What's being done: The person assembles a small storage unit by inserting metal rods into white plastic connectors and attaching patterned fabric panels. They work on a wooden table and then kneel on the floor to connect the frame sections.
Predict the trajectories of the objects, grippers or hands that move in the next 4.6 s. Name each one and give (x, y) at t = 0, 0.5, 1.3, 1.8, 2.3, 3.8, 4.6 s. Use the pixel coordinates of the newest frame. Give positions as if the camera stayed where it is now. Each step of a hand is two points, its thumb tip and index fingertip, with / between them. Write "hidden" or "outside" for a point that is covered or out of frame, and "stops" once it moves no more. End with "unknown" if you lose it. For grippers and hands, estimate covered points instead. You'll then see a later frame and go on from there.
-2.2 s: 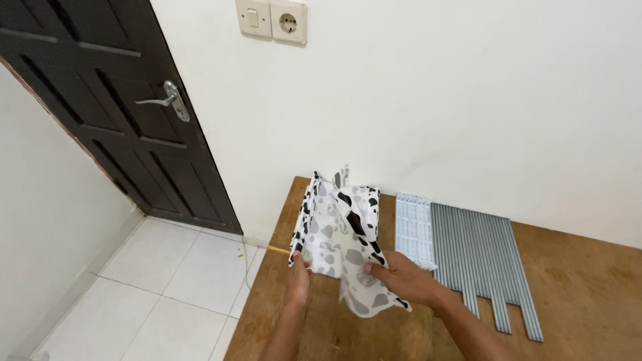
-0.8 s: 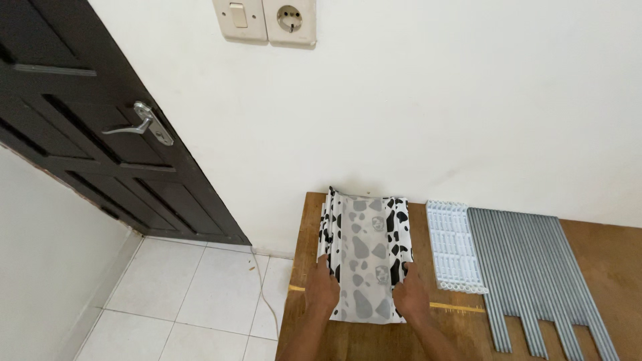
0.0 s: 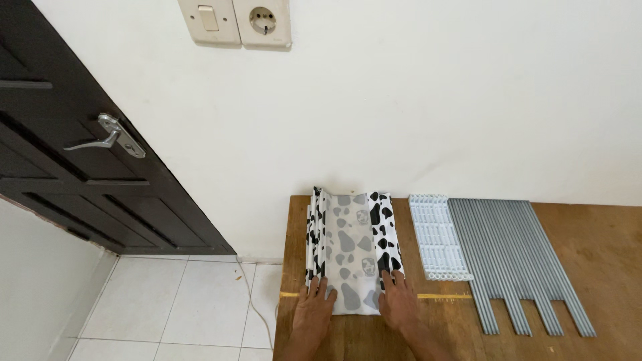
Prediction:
cow-print fabric panel: (355, 253) (347, 237) (347, 237) (347, 237) (347, 237) hidden hidden
left hand: (323, 315)/(332, 289) (348, 345)/(341, 309) outside outside outside outside outside
right hand: (382, 295)/(385, 271) (385, 331)/(384, 300) outside outside outside outside outside

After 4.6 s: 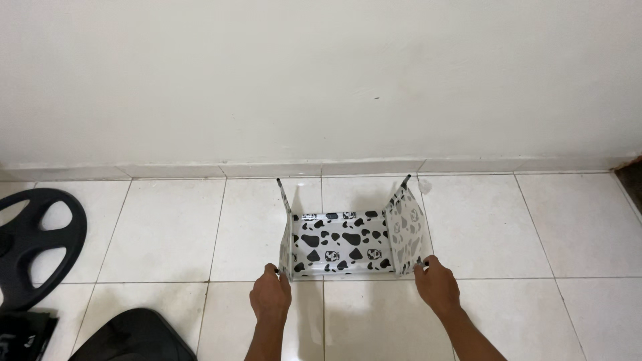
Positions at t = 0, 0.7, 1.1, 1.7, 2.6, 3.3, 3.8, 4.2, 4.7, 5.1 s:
cow-print rack base with white connectors: (343, 244) (340, 246) (345, 244) (345, 234) (357, 252) (383, 260) (362, 267) (354, 271) (350, 271) (328, 248)
cow-print fabric side panel: (286, 244) (284, 233) (279, 240) (277, 231) (302, 210) (321, 237) (336, 233) (342, 234) (346, 233) (363, 225)
cow-print fabric side panel: (407, 229) (399, 221) (411, 216) (412, 201) (417, 231) (434, 221) (423, 253) (419, 262) (423, 261) (425, 260)
gray metal rod: hidden hidden hidden hidden (310, 263) (340, 276) (359, 264) (366, 267) (369, 269) (366, 272)
gray metal rod: (286, 201) (278, 209) (261, 231) (256, 222) (290, 213) (289, 228) (332, 189) (332, 185) (329, 186) (321, 188)
left hand: (282, 275)/(275, 274) (276, 239)/(272, 241) (270, 247)/(265, 248) (267, 232)/(263, 233) (312, 243)/(307, 239) (365, 269)/(358, 249) (299, 248)/(304, 258) (306, 253)/(310, 260) (304, 253)/(306, 258) (298, 255)/(301, 259)
right hand: (416, 266)/(425, 264) (413, 236)/(416, 239) (427, 238)/(432, 241) (435, 215)/(441, 218) (445, 237)/(473, 229) (348, 230)/(349, 236) (365, 226)/(369, 238) (377, 224)/(388, 240) (382, 230)/(395, 243) (403, 220)/(410, 236)

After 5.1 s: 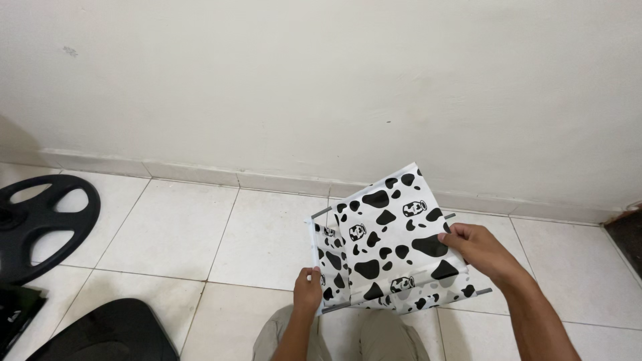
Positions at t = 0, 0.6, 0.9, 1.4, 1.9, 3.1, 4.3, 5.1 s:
cow-print rack base with white connectors: (339, 269) (353, 270) (354, 270) (351, 277) (326, 258) (315, 232) (322, 235) (310, 237)
cow-print fabric side panel: (395, 238) (447, 222) (450, 219) (516, 206) (525, 245) (435, 263) (421, 274) (421, 274)
cow-print fabric side panel: (441, 291) (440, 299) (443, 295) (427, 279) (406, 235) (392, 183) (411, 209) (404, 229)
gray metal rod: (386, 294) (385, 300) (398, 296) (368, 309) (337, 258) (279, 230) (298, 229) (294, 253)
gray metal rod: (356, 196) (359, 197) (358, 197) (336, 208) (299, 179) (240, 157) (275, 142) (289, 144)
left hand: (316, 268)/(317, 273) (315, 270)/(316, 279) (326, 277)/(319, 287) (313, 288)/(311, 297) (286, 265)/(288, 272) (257, 257)/(269, 266) (261, 241)/(270, 251) (253, 237)/(260, 251)
right hand: (441, 235)/(447, 253) (504, 214)/(508, 235) (506, 211)/(509, 234) (592, 212)/(586, 228) (585, 254)/(579, 249) (440, 283)/(437, 279) (462, 207)/(457, 209) (439, 230)/(460, 224)

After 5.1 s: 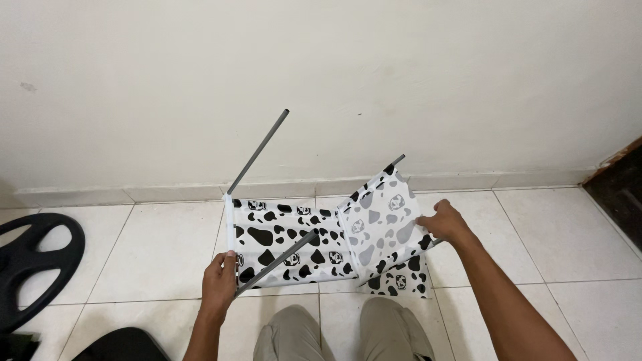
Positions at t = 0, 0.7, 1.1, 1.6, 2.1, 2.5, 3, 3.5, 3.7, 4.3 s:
cow-print rack base with white connectors: (291, 244) (289, 253) (278, 252) (268, 250) (252, 249) (254, 250) (252, 259) (255, 257) stops
cow-print fabric side panel: (384, 223) (394, 214) (429, 180) (460, 171) (431, 229) (410, 236) (412, 263) (391, 240) (398, 229) (405, 257)
gray metal rod: (276, 263) (274, 262) (264, 263) (265, 259) (230, 247) (226, 243) (229, 255) (226, 253) (221, 250) (236, 254)
gray metal rod: (258, 151) (251, 163) (241, 163) (239, 159) (193, 160) (189, 161) (193, 166) (190, 169) (184, 166) (196, 166)
left hand: (231, 252)/(241, 265) (230, 261)/(231, 271) (218, 261)/(220, 271) (210, 256)/(207, 264) (191, 266)/(198, 276) (191, 269)/(200, 279) (186, 275)/(196, 286) (189, 275)/(200, 286) (188, 273)/(200, 284) (195, 273)/(204, 283)
right hand: (418, 219)/(437, 210) (433, 202)/(439, 211) (479, 164)/(477, 172) (515, 153)/(511, 161) (457, 199)/(455, 205) (444, 213)/(440, 220) (434, 267)/(433, 261) (418, 234)/(413, 226) (427, 227)/(426, 220) (393, 266)/(387, 268)

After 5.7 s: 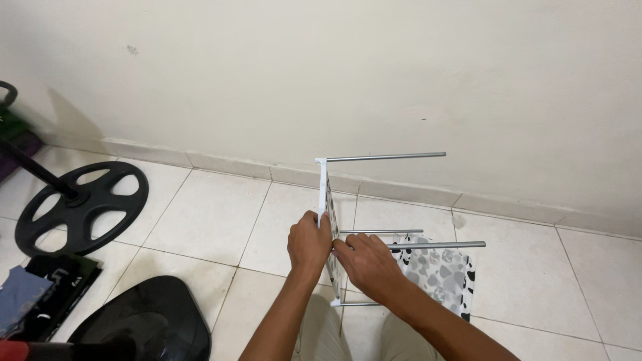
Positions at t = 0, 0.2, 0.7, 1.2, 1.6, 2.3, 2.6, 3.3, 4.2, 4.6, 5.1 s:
cow-print rack base with white connectors: (329, 229) (332, 227) (343, 249) (355, 255) (349, 254) (348, 262) (345, 266) (338, 263) (365, 226) (364, 259) (364, 260)
gray metal rod: (411, 246) (417, 233) (430, 220) (440, 225) (446, 218) (467, 191) (456, 206) (475, 195) (482, 174) (487, 203) (481, 195)
gray metal rod: (386, 156) (393, 152) (398, 164) (407, 168) (403, 168) hidden hidden (400, 185) (485, 170) (482, 192) (481, 188)
left hand: (325, 215)/(320, 225) (335, 216)/(325, 210) (352, 226)/(352, 215) (356, 234)/(360, 222) (365, 227)/(364, 212) (368, 170)/(372, 176) (369, 179)/(372, 184) (363, 182)/(365, 187) (380, 187)/(373, 155) (391, 188)/(386, 180) (374, 174)/(374, 195)
right hand: (337, 254)/(341, 250) (343, 239)/(347, 232) (356, 227)/(362, 222) (360, 234)/(376, 230) (370, 224)/(381, 228) (377, 184)/(394, 185) (379, 189)/(386, 201) (412, 186)/(429, 192) (417, 155)/(424, 170) (405, 190)/(418, 198) (402, 194)/(413, 188)

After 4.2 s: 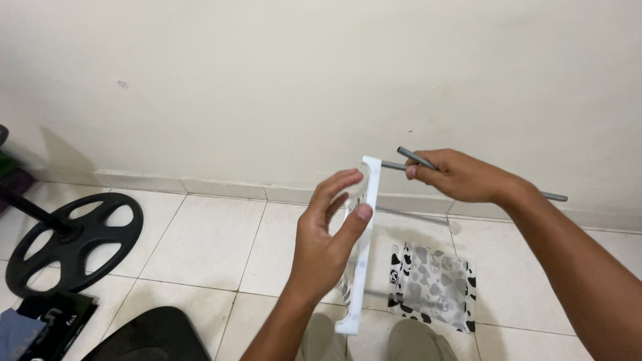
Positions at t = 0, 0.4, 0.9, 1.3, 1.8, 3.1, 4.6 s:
cow-print rack base with white connectors: (359, 246) (361, 278) (361, 279) (356, 279) (351, 277) (375, 252) (351, 274)
gray metal rod: (471, 186) (478, 214) (471, 207) (470, 219) (470, 214) (480, 216) (464, 223)
gray metal rod: (473, 182) (472, 204) (471, 200) (466, 212) (468, 208) (478, 212) (456, 222)
left hand: (367, 209)/(359, 176) (382, 206)/(377, 197) (365, 192)/(366, 213) (367, 196)/(366, 216) (364, 192)/(363, 215) (389, 328)/(381, 323) (379, 194)/(384, 205)
right hand: (406, 171)/(415, 184) (397, 206)/(411, 213) (394, 211)/(404, 203) (395, 213)/(410, 218) (392, 212)/(407, 210) (416, 194)/(426, 199) (394, 204)/(417, 224)

